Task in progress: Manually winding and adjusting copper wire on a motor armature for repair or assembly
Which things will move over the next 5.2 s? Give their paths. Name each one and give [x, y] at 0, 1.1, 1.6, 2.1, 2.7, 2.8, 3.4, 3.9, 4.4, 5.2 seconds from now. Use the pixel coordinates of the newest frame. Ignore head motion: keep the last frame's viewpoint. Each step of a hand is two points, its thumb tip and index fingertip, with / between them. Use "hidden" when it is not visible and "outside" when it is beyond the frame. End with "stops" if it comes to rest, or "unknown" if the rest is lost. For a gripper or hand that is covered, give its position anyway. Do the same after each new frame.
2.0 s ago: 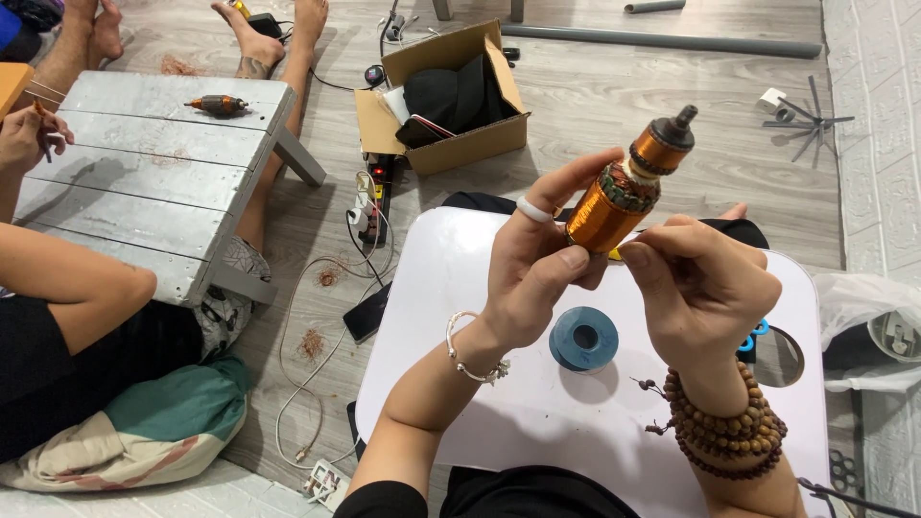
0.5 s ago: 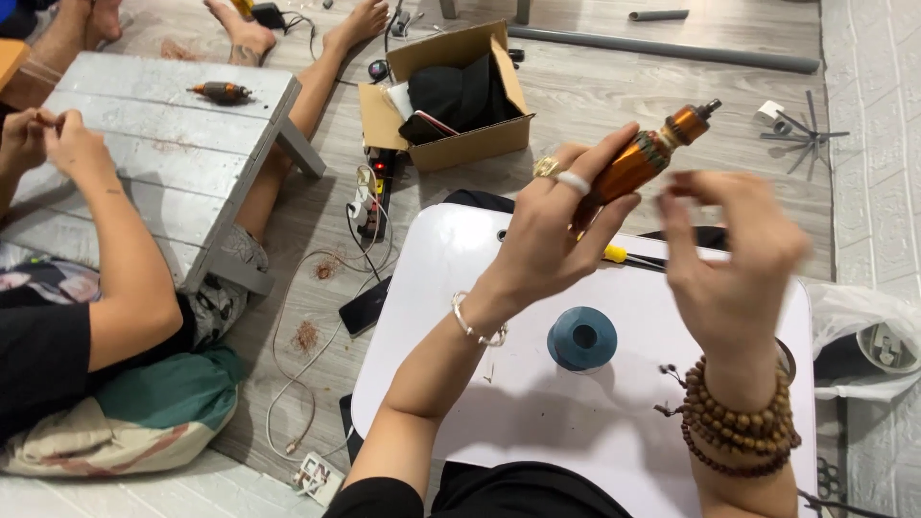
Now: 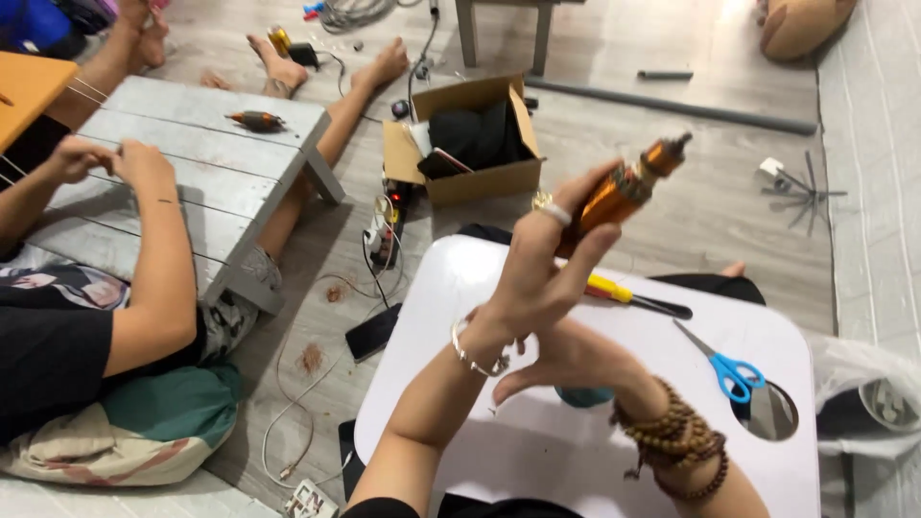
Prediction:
copper-wound motor armature: [619, 197] [686, 284] [604, 225] [612, 221] [622, 241] [625, 244] [634, 240] stops
left hand: [618, 237]/[618, 161] [663, 316]/[699, 249] [596, 265]/[607, 190] [597, 259]/[612, 187] [594, 269]/[622, 205] [596, 268]/[627, 211] [596, 248]/[634, 199] [609, 257]/[635, 197] [608, 275]/[636, 211] [609, 267]/[637, 215]
right hand: [502, 406]/[475, 324] [528, 387]/[528, 353] [642, 279]/[647, 264] [614, 283]/[616, 286] [618, 281]/[630, 279] [620, 280]/[633, 281] [620, 280]/[634, 279] [618, 283]/[633, 282] [618, 284]/[628, 285] [631, 286]/[639, 286]

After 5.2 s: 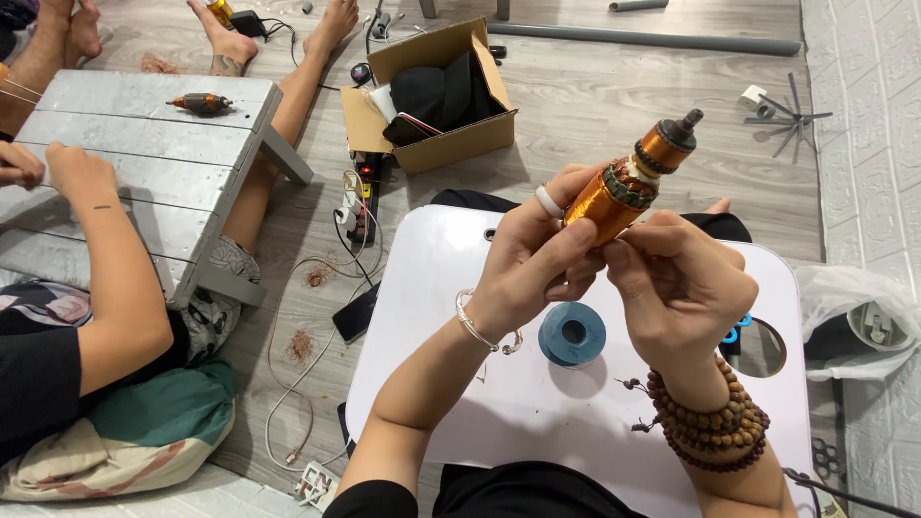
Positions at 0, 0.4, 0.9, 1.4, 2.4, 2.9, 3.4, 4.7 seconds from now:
left hand: [586, 231]/[614, 172] [574, 209]/[613, 165] [599, 220]/[621, 155] [580, 202]/[620, 156] [577, 227]/[619, 182] [590, 218]/[616, 170] [576, 207]/[608, 152] [578, 206]/[604, 148]
right hand: [612, 250]/[620, 249] [609, 247]/[622, 251] [613, 241]/[621, 240] [615, 243]/[623, 242] [608, 248]/[622, 243] [611, 240]/[622, 242] [606, 242]/[615, 237] [613, 229]/[608, 239]

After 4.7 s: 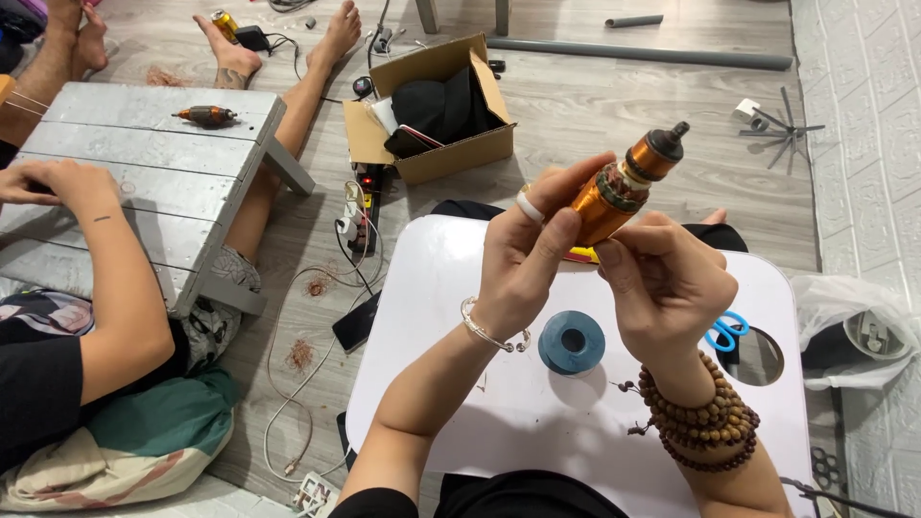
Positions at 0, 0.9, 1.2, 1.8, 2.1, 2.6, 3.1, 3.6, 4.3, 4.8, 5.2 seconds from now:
left hand: [571, 213]/[596, 157] [570, 217]/[596, 160] [577, 226]/[594, 167] [566, 223]/[594, 167] [576, 227]/[596, 167] [579, 218]/[599, 165] [575, 224]/[603, 174] [561, 219]/[593, 174] [561, 256]/[605, 171] [579, 266]/[601, 174] [587, 257]/[601, 173]
right hand: [605, 236]/[600, 245] [603, 231]/[602, 241] [602, 234]/[601, 245] [599, 232]/[597, 242] [598, 229]/[603, 246] [599, 242]/[608, 238] [605, 245]/[609, 245] [603, 236]/[604, 255] [612, 246]/[619, 245] stops

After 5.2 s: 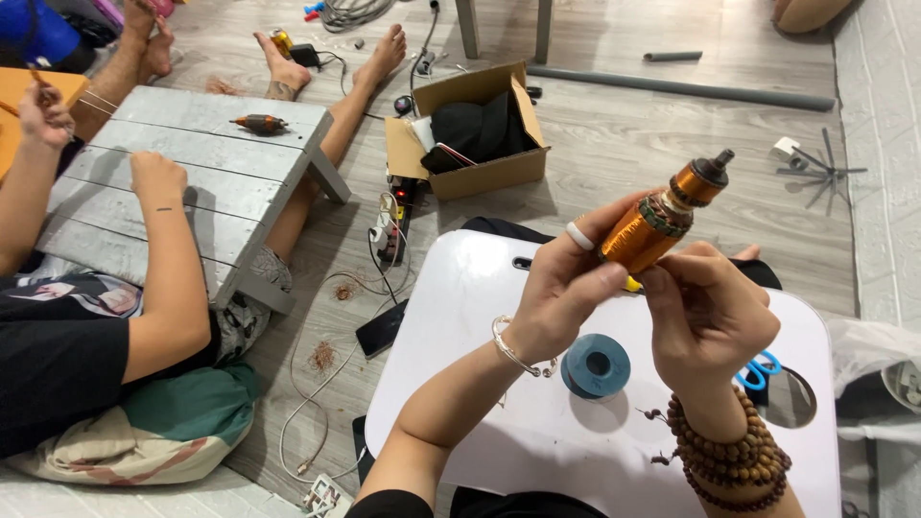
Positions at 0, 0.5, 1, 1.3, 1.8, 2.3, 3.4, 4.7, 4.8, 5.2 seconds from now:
copper-wound motor armature: [645, 235] [632, 218] [644, 234] [641, 230] [647, 227] [645, 231] [654, 223] [644, 233] [643, 233] [642, 222]
left hand: [623, 279]/[643, 198] [607, 245]/[622, 169] [603, 235]/[636, 173] [622, 270]/[642, 180] [615, 254]/[649, 184] [619, 253]/[647, 187] [627, 262]/[647, 183] [632, 285]/[646, 192] [632, 285]/[645, 194] [642, 265]/[645, 184]
right hand: [645, 271]/[653, 264] [653, 269]/[666, 278] [648, 269]/[662, 270] [643, 275]/[655, 267] [647, 276]/[657, 270] [634, 274]/[644, 272] [644, 271]/[653, 263] [646, 273]/[653, 268] [645, 272]/[651, 269] [644, 261]/[649, 262]

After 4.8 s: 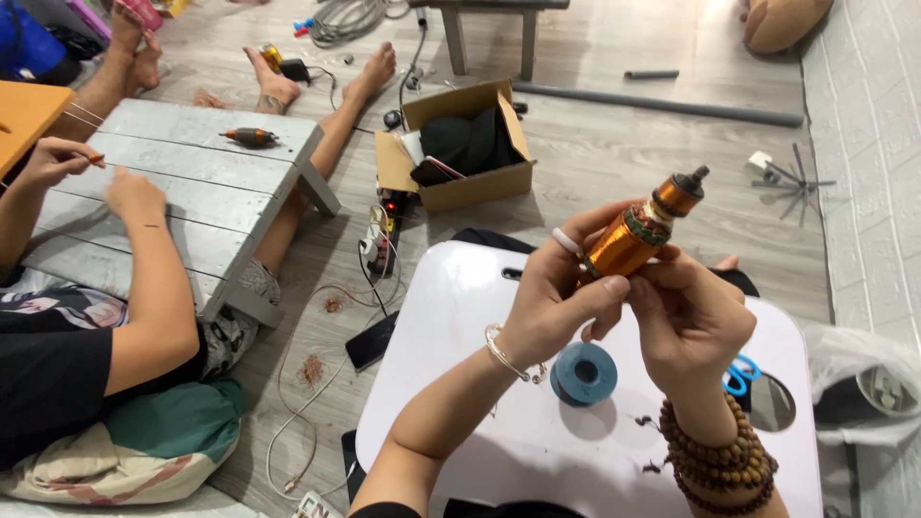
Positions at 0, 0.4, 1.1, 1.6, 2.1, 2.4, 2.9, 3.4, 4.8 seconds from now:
left hand: [620, 291]/[630, 205] [629, 271]/[630, 195] [611, 256]/[634, 198] [603, 256]/[630, 203] [613, 299]/[630, 209] [613, 301]/[627, 210] [621, 299]/[631, 213] [605, 280]/[630, 218] [612, 262]/[630, 205]

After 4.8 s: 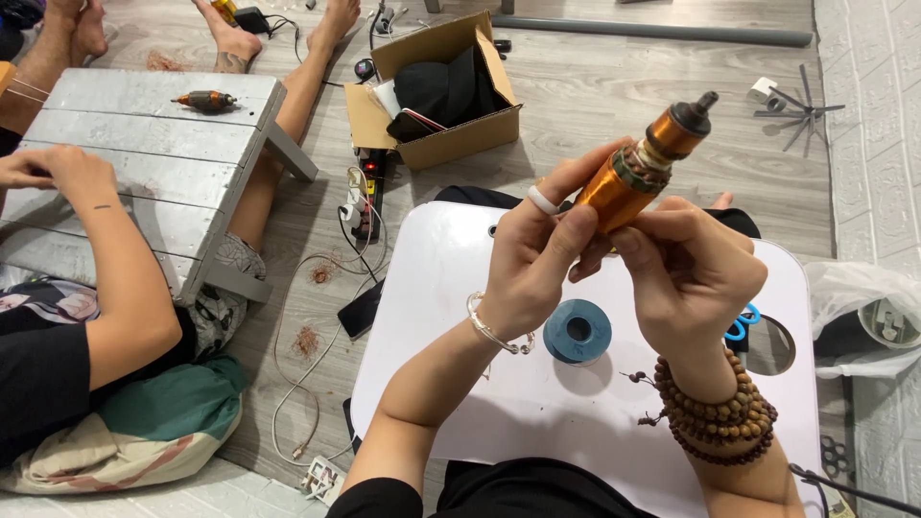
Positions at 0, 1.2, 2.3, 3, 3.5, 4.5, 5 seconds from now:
copper-wound motor armature: [623, 187] [602, 172] [587, 177] [629, 182] [639, 192] [603, 180] [601, 188]
left hand: [593, 215]/[612, 149] [594, 217]/[604, 128] [582, 217]/[588, 129] [619, 225]/[614, 150] [629, 228]/[618, 171] [606, 218]/[607, 130] [570, 252]/[601, 130]
right hand: [616, 235]/[626, 236] [610, 233]/[627, 232] [611, 240]/[610, 223] [610, 231]/[658, 198] [621, 247]/[682, 196] [615, 228]/[622, 228] [621, 227]/[627, 228]

